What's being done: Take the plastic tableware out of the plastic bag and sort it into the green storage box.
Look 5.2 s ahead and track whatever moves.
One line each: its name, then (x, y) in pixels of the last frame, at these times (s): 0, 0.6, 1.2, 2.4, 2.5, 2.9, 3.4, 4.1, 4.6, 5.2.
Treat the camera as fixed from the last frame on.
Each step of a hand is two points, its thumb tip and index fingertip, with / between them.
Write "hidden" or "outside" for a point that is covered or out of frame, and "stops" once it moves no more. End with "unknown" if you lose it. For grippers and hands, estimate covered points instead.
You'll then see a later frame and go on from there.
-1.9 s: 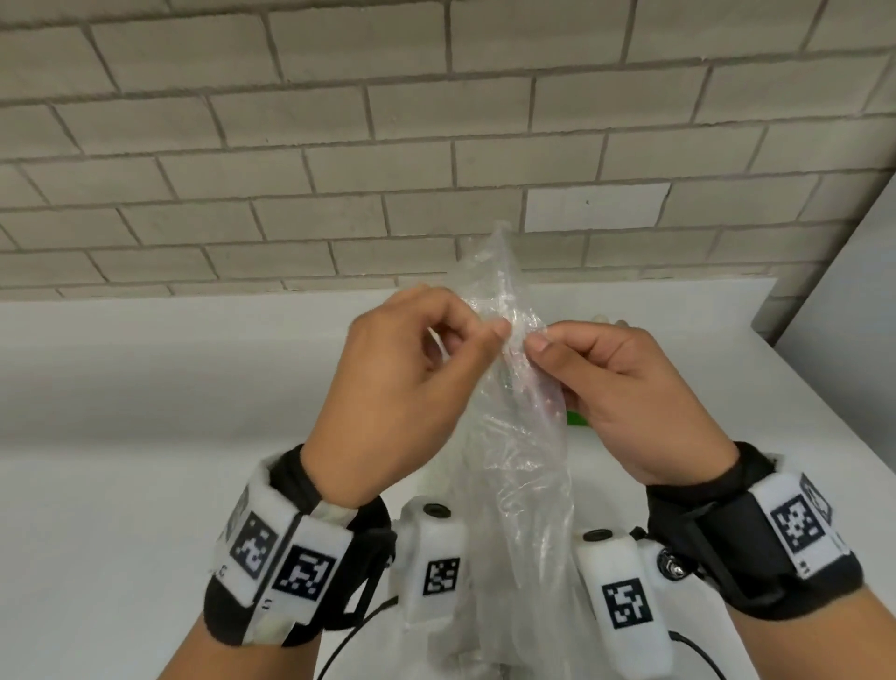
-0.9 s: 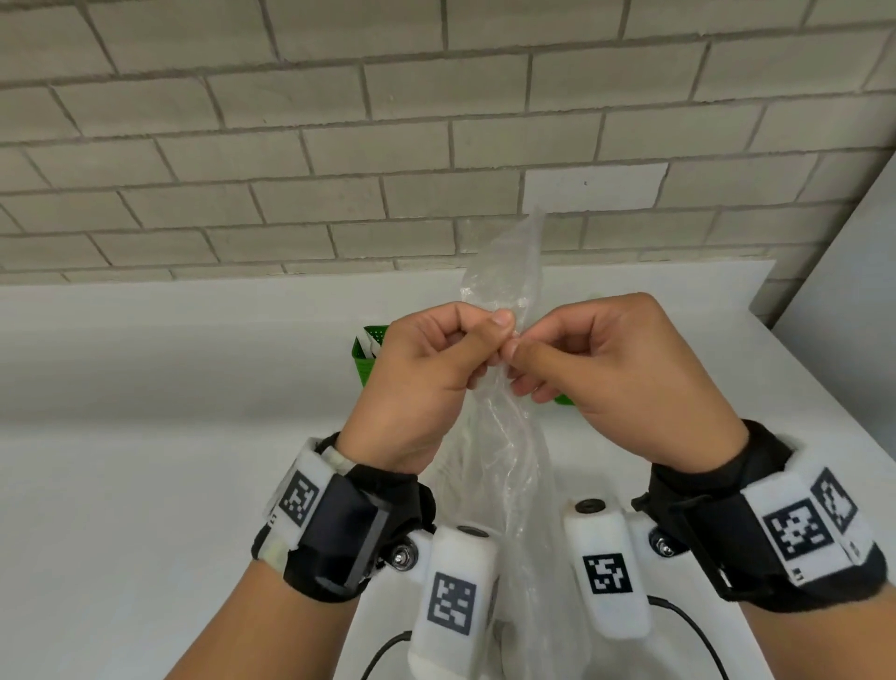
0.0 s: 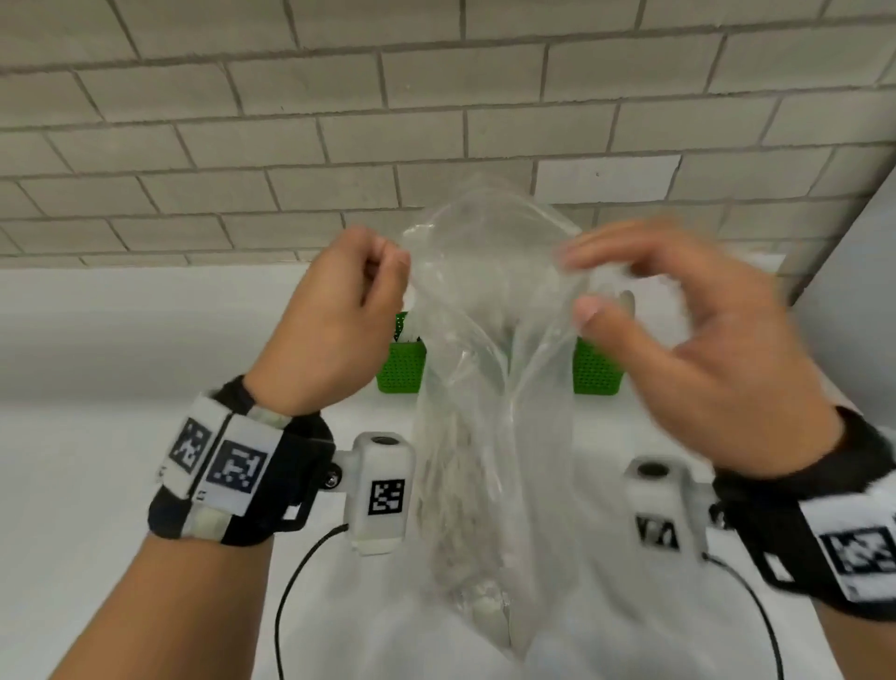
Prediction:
clear plastic bag of cutlery: (493, 421) (496, 422) (498, 432) (495, 501) (500, 474) (482, 459) (479, 485) (482, 478) (484, 441) (472, 451)
left hand: (399, 242)/(396, 273) (420, 362)/(430, 285) (409, 296)/(415, 320) (424, 410)/(408, 410) (452, 403)/(419, 434) (422, 395)/(415, 420) (444, 469)/(404, 442) (457, 490)/(433, 427) (411, 408)/(420, 409) (449, 458)/(404, 479)
right hand: (580, 297)/(565, 266) (647, 292)/(640, 308) (595, 317)/(614, 328) (545, 428)/(578, 450) (547, 389)/(535, 400) (515, 421)/(529, 399) (546, 463)/(528, 446) (540, 465)/(493, 452) (550, 451)/(522, 394) (514, 422)/(478, 373)

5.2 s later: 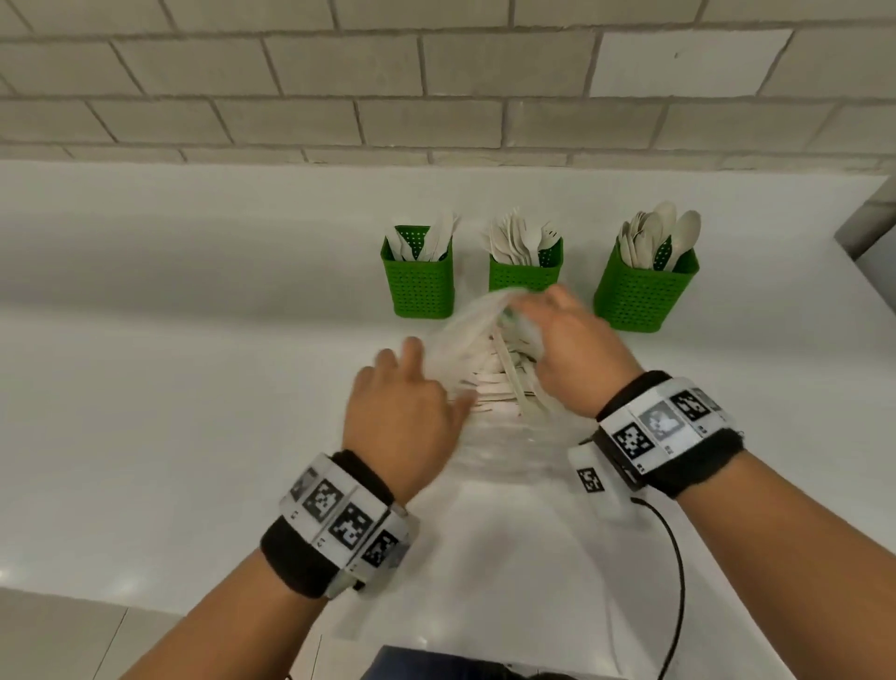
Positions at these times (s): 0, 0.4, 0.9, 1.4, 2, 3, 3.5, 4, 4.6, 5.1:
clear plastic bag of cutlery: (497, 386) (457, 394) (471, 425) (474, 440) (484, 445) (457, 420) (348, 378) (346, 407) (357, 398) (343, 394)
bunch of mixed white plastic cutlery: hidden hidden hidden hidden hidden hidden hidden hidden (293, 387) (279, 358)
left hand: (471, 392)/(421, 409) (412, 388)/(380, 353) (435, 375)/(428, 356) (415, 360)/(401, 352) (425, 361)/(403, 338) (411, 433)/(390, 375) (271, 366)/(268, 318) (232, 373)/(220, 302) (247, 415)/(248, 325) (216, 413)/(240, 330)
right hand: (546, 357)/(509, 300) (514, 398)/(492, 333) (524, 397)/(484, 342) (505, 369)/(511, 359) (504, 352)/(521, 335) (494, 435)/(503, 387) (366, 418)/(387, 358) (285, 362)/(299, 371) (306, 398)/(284, 365) (286, 370)/(285, 343)

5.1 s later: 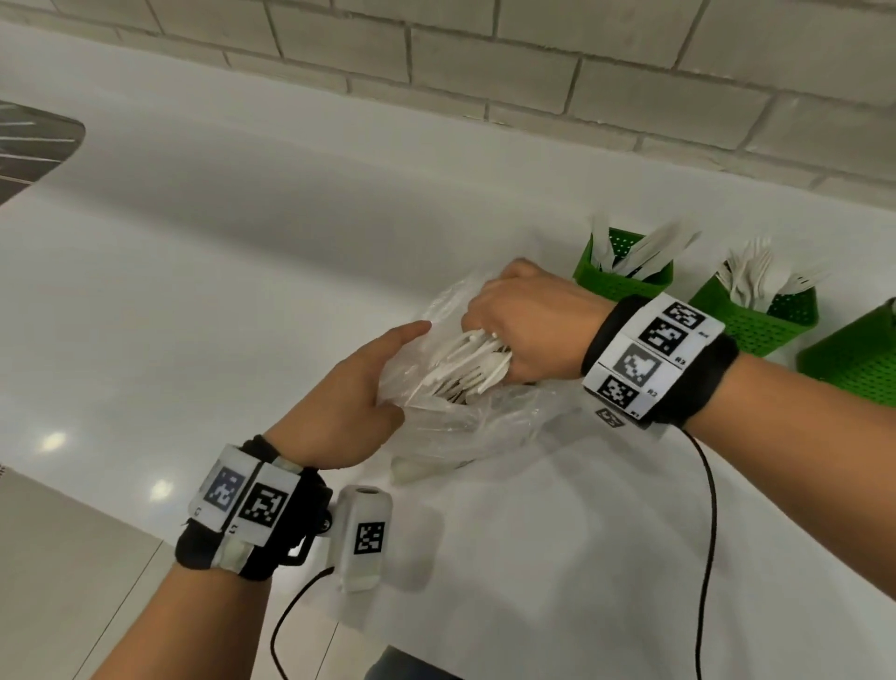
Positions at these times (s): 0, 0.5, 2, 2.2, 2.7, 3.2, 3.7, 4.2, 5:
clear plastic bag of cutlery: (465, 386) (476, 377) (413, 359) stops
bunch of mixed white plastic cutlery: (469, 365) (566, 234) (492, 280) (472, 245) (599, 223) (769, 365) (751, 398) (766, 411) (714, 407)
white plastic fork: hidden hidden hidden hidden (658, 407) outside outside outside outside
left hand: (390, 409)/(431, 322) (409, 403)/(421, 287) (513, 344)/(529, 324) (507, 306)/(507, 297) (664, 249)/(656, 201) (848, 405)/(823, 367) (802, 431)/(801, 414) (811, 447)/(819, 431) (746, 441)/(767, 439)
right hand: (472, 379)/(481, 350) (525, 279)/(535, 264) (468, 374)/(490, 347) (475, 377)/(512, 313) (649, 370)/(613, 354) (876, 395)/(859, 396) outside (878, 448)/outside (895, 375)/(887, 401)

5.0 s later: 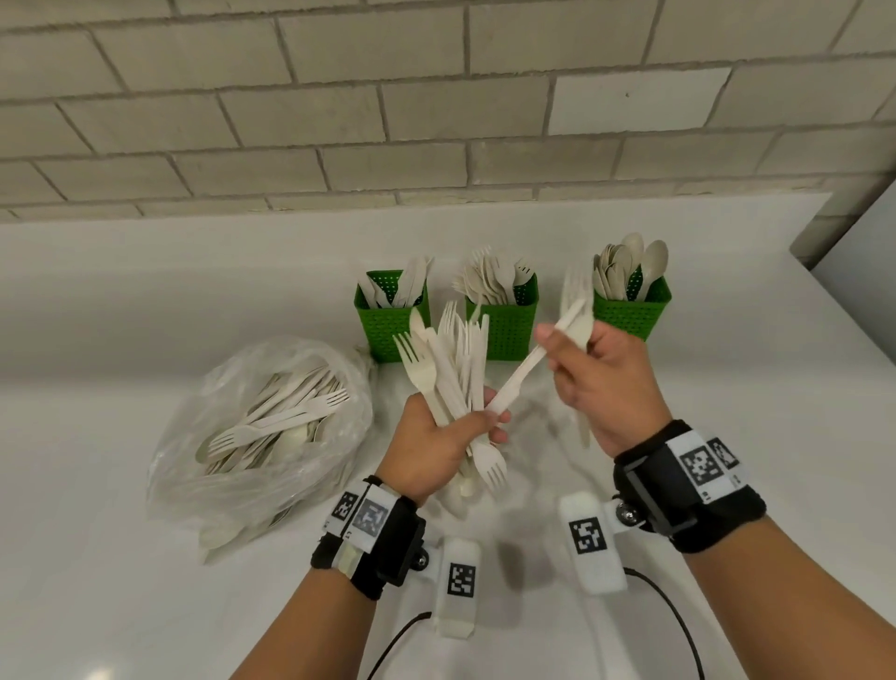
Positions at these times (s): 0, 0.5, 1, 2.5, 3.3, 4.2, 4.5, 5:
bunch of mixed white plastic cutlery: (454, 393) (441, 371) (443, 385) (412, 381) (393, 375) (423, 379) (459, 383) (425, 375)
bunch of white plastic forks: (549, 351) (526, 394) (538, 329) (573, 364) (572, 349) (555, 345) (573, 337) (562, 360)
left hand: (489, 412)/(495, 405) (470, 402)/(478, 401) (490, 398)/(492, 390) (446, 377)/(455, 375) (427, 344)/(428, 354) (445, 352)/(451, 352) (490, 363)/(490, 371) (450, 355)/(465, 344)
right hand: (541, 326)/(547, 347) (518, 437)/(541, 399) (498, 353)/(503, 379) (529, 372)/(525, 375) (525, 359)/(525, 369) (517, 365)/(522, 379) (526, 339)/(521, 337) (520, 391)/(545, 416)

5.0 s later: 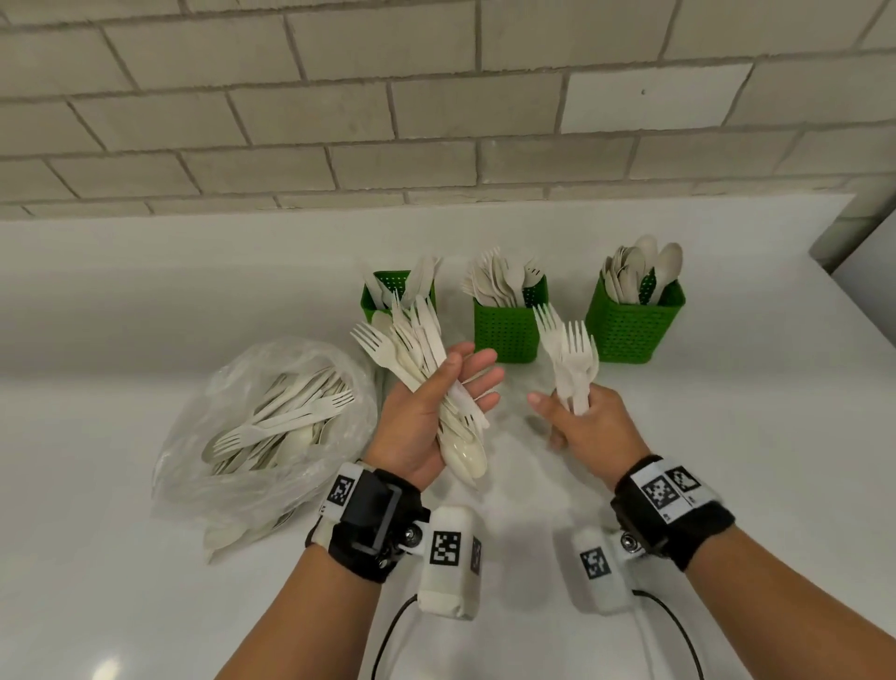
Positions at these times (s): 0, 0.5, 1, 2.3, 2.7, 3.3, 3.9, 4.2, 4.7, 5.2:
bunch of mixed white plastic cutlery: (431, 379) (430, 370) (420, 368) (472, 380) (416, 363) (441, 363) (469, 374) (478, 395) (484, 391) (419, 371)
bunch of white plastic forks: (571, 365) (558, 342) (591, 337) (564, 342) (603, 320) (582, 330) (577, 334) (576, 325) (571, 342) (571, 356)
left hand: (457, 359)/(472, 347) (454, 343)/(464, 338) (438, 334)/(444, 330) (518, 395)/(540, 404) (446, 341)/(473, 338) (479, 345)/(500, 354) (507, 386)/(532, 381) (522, 397)/(542, 401) (518, 388)/(538, 402) (417, 326)/(458, 322)
right hand: (528, 396)/(553, 421) (515, 372)/(516, 390) (546, 349)/(546, 356) (508, 367)/(518, 388) (533, 358)/(557, 352) (513, 381)/(520, 351) (516, 368)/(523, 362) (519, 342)/(525, 353) (514, 351)/(518, 343) (505, 394)/(527, 374)

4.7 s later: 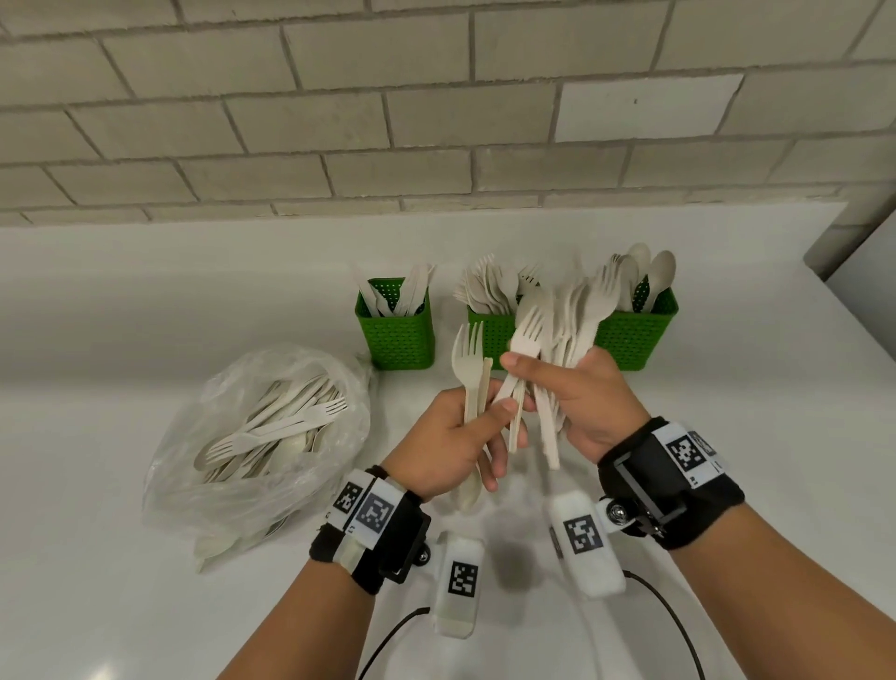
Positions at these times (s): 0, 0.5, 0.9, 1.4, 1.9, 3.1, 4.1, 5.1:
bunch of mixed white plastic cutlery: (476, 400) (411, 379) (409, 367) (409, 372) (504, 403) (488, 399) (441, 382) (473, 391)
bunch of white plastic forks: (563, 351) (563, 365) (561, 371) (580, 355) (560, 350) hidden hidden hidden
left hand: (510, 397)/(529, 411) (409, 334)/(450, 331) (407, 327)/(441, 315) (407, 332)/(442, 326) (496, 408)/(506, 392) (533, 436)/(521, 395) (499, 408)/(488, 384) (526, 409)/(526, 392)
right hand: (506, 360)/(510, 352) (497, 403)/(519, 383) (505, 382)/(523, 368) (521, 362)/(538, 353) (526, 386)/(531, 383) (476, 451)/(469, 422) (504, 356)/(503, 347) (572, 333)/(557, 332)

